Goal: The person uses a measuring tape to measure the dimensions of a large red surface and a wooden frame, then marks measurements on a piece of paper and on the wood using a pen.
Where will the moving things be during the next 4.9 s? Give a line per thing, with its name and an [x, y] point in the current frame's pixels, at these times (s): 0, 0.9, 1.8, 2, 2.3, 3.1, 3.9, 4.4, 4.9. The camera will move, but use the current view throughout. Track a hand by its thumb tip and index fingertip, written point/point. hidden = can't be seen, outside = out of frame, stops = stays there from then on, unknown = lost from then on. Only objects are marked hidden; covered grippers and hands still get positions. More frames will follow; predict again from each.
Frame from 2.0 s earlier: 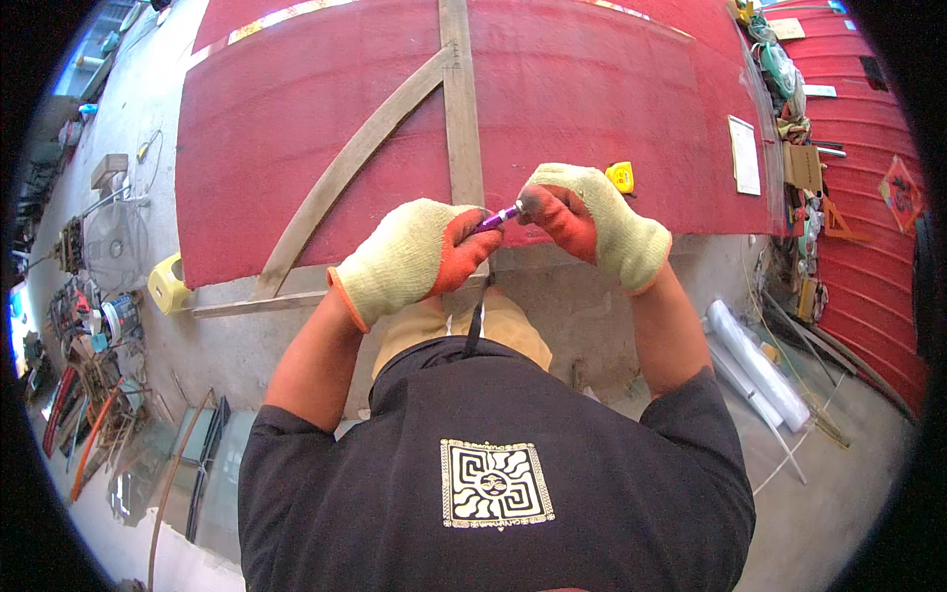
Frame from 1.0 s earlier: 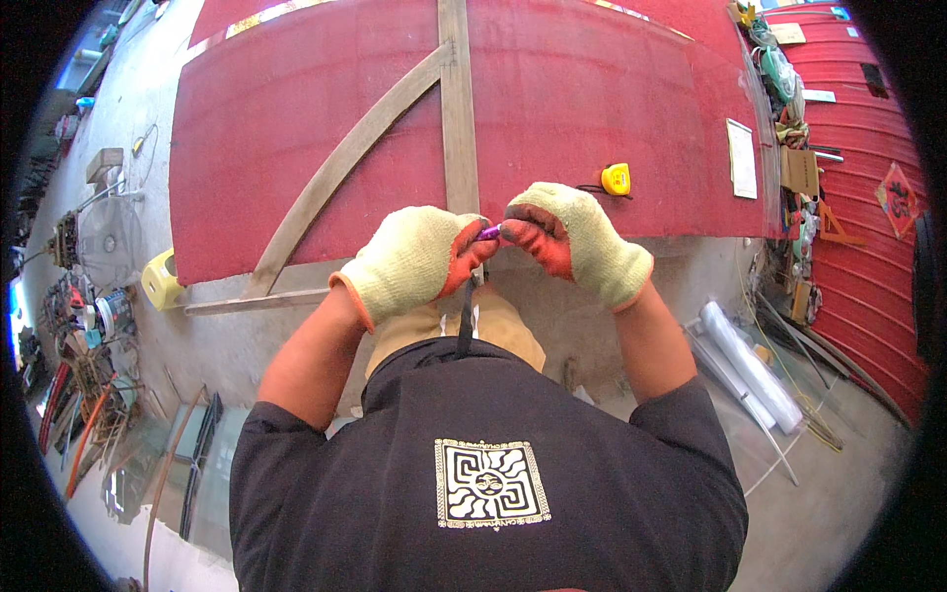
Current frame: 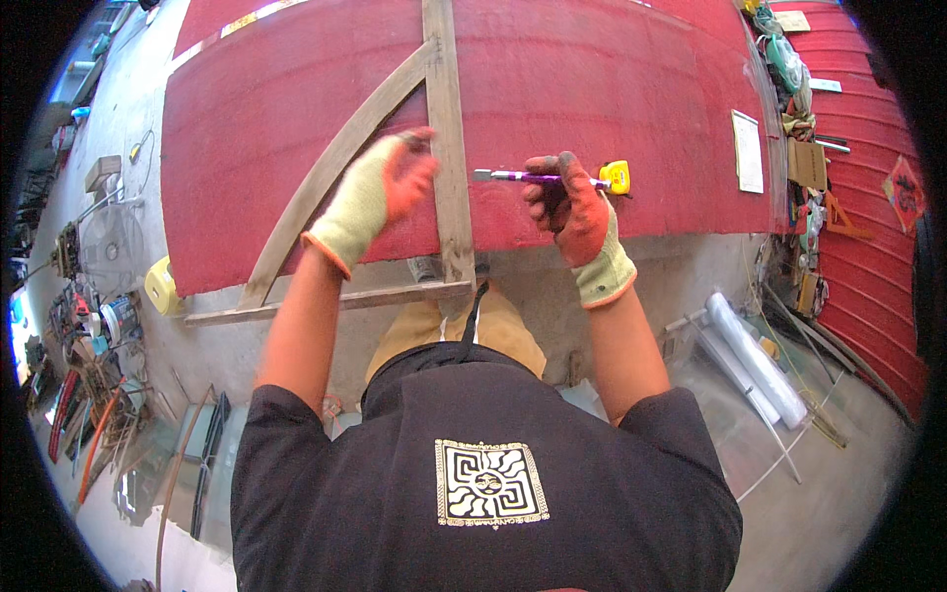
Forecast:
purple pen-shaped glass cutter: [542, 178] [527, 79] outside outside outside outside outside outside [478, 14]
large braced wooden T-square: [442, 77] [438, 68] [438, 56] [437, 55] [438, 55] [437, 56] [438, 58] [438, 55] [442, 62]
left hand: [428, 168]/[428, 138] [396, 127]/[399, 101] stops
right hand: [569, 158]/[527, 169] [532, 63]/[514, 70] outside outside outside outside outside outside [456, 7]/[461, 7]

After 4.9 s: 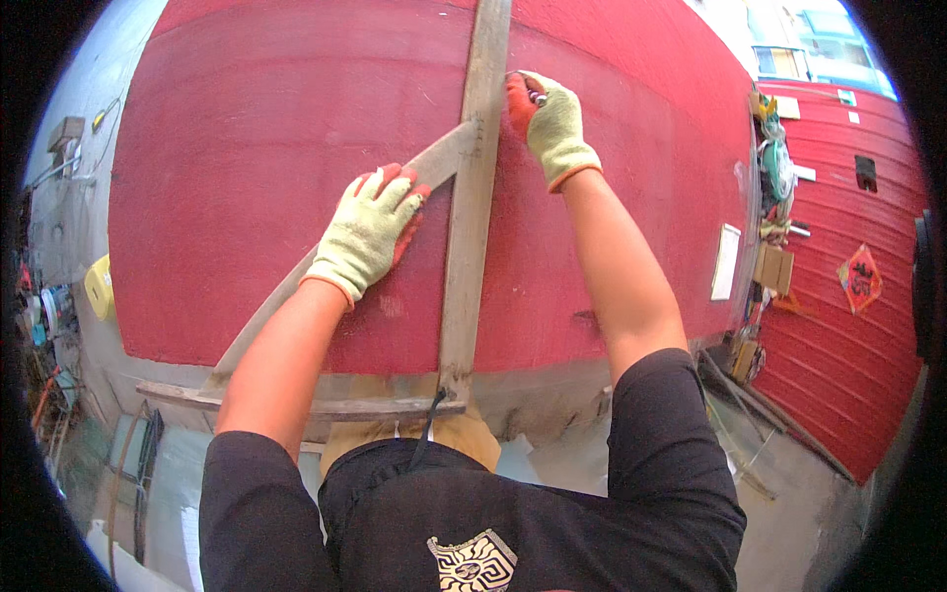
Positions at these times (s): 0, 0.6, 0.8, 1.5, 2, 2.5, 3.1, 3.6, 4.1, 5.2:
purple pen-shaped glass cutter: [533, 95] [496, 326] [485, 392] [485, 451] [485, 426] [499, 410] [516, 385] [510, 381] [519, 388] [535, 373]
large braced wooden T-square: [478, 145] [469, 151] [463, 164] [464, 152] [484, 144] [478, 147] [494, 169] [494, 169] [494, 169] [482, 132]
left hand: [411, 220]/[423, 189] [410, 199]/[421, 176] [409, 191]/[420, 168] [409, 196]/[424, 178] [344, 252]/[322, 212] [323, 283]/[298, 246] [389, 351]/[381, 331] [416, 412]/[414, 406] [380, 385]/[384, 394] [280, 328]/[303, 316]
right hand: [512, 79]/[513, 78] [487, 321]/[486, 309] [478, 387]/[479, 371] [477, 446]/[478, 441] [478, 426]/[476, 428] [485, 414]/[487, 418] [506, 386]/[499, 379] [499, 388]/[490, 389] [508, 393]/[501, 393] [522, 378]/[527, 384]

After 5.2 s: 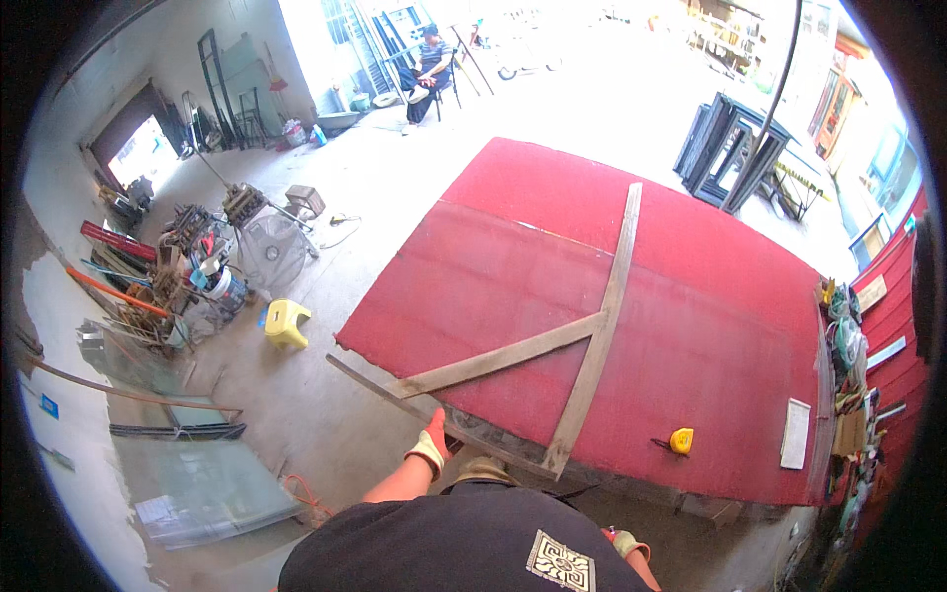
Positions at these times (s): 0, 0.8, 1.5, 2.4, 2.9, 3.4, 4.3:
purple pen-shaped glass cutter: [610, 531] [628, 486] hidden [583, 542] [546, 577] [544, 570] [613, 568]
large braced wooden T-square: [605, 324] [605, 334] [656, 368] [461, 398] [358, 538] [327, 580] [409, 545]
left hand: [438, 408]/[456, 414] [427, 424]/[433, 434] [495, 515]/[506, 516] [412, 543]/[422, 522] [351, 580]/[372, 551] [306, 591]/[307, 560] [391, 534]/[386, 503]
right hand: [598, 531]/[599, 544] [615, 490]/[619, 496] [659, 451]/[649, 451] [563, 542]/[557, 533] [535, 583]/[518, 569] [544, 575]/[526, 559] [608, 571]/[609, 571]

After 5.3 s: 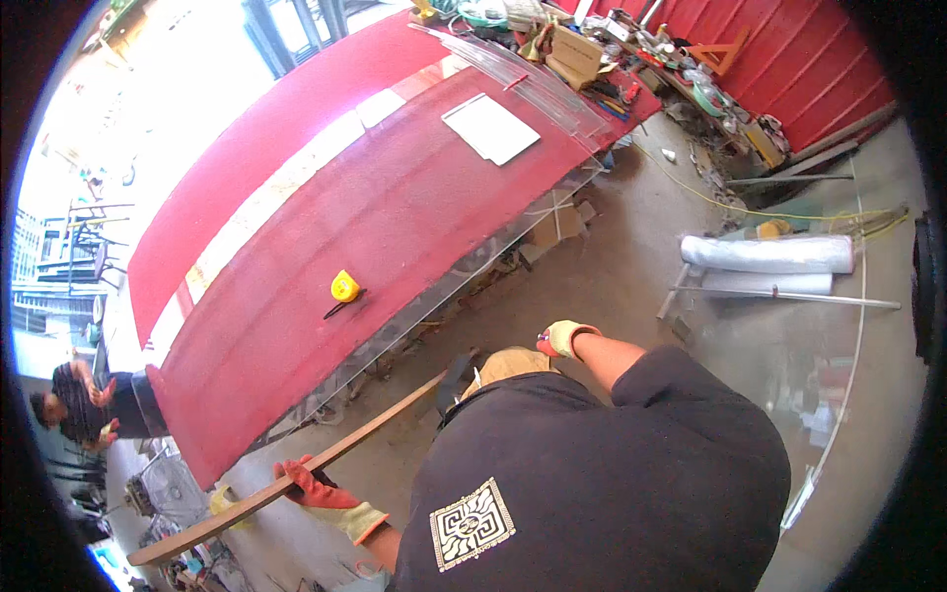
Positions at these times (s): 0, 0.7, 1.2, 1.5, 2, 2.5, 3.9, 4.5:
purple pen-shaped glass cutter: [543, 337] [567, 188] [519, 97] [505, 90] hidden hidden hidden hidden
large braced wooden T-square: [303, 472] [321, 442] [416, 472] [458, 458] [475, 466] [466, 456] [449, 448] [458, 449]
white paper notepad: [490, 129] [490, 129] [490, 129] [490, 129] [490, 129] [490, 129] [552, 89] [541, 96]
red pen: [516, 83] [516, 83] [516, 83] [516, 83] [510, 79] [512, 79] hidden [538, 75]
left hand: [292, 477]/[275, 467] [317, 429]/[298, 430] [405, 454]/[390, 476] [447, 452]/[445, 468] [461, 465]/[461, 479] [455, 442]/[453, 461] [436, 446]/[434, 462] [446, 442]/[443, 457]
right hand: [542, 345]/[548, 344] [564, 189]/[569, 191] [524, 94]/[524, 94] [511, 87]/[507, 87] [510, 93]/[517, 90] [517, 89]/[519, 86] [544, 67]/[535, 63] [542, 94]/[546, 85]

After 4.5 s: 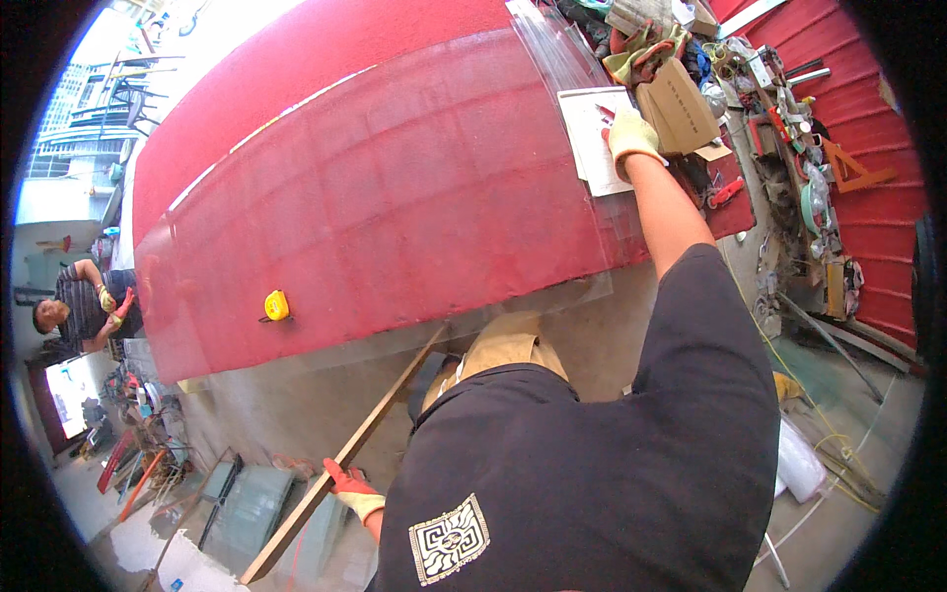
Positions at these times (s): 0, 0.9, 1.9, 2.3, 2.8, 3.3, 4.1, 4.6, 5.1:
large braced wooden T-square: [336, 468] [322, 477] [299, 542] [295, 530] [342, 512] [347, 520] [345, 512] [357, 501] [372, 497]
yellow tape measure: [277, 306] [277, 306] [357, 300] [480, 268] [600, 214] [552, 225] [507, 196] hidden hidden
narrow clear glass strip: hidden hidden hidden hidden hidden [517, 117] [432, 130] [445, 131] [488, 108]
left hand: [325, 464]/[326, 464] [316, 470]/[315, 477] [286, 548]/[294, 550] [270, 546]/[281, 554] [324, 514]/[323, 525] [331, 518]/[326, 531] [327, 513]/[324, 527] [345, 494]/[334, 510] [357, 505]/[347, 518]
right hand: [604, 133]/[618, 120] [324, 320]/[311, 295] [362, 315]/[357, 288] [477, 288]/[479, 258] [588, 222]/[611, 201] [544, 234]/[561, 205] [501, 209]/[524, 174] [538, 188]/[569, 186] [541, 198]/[567, 200]

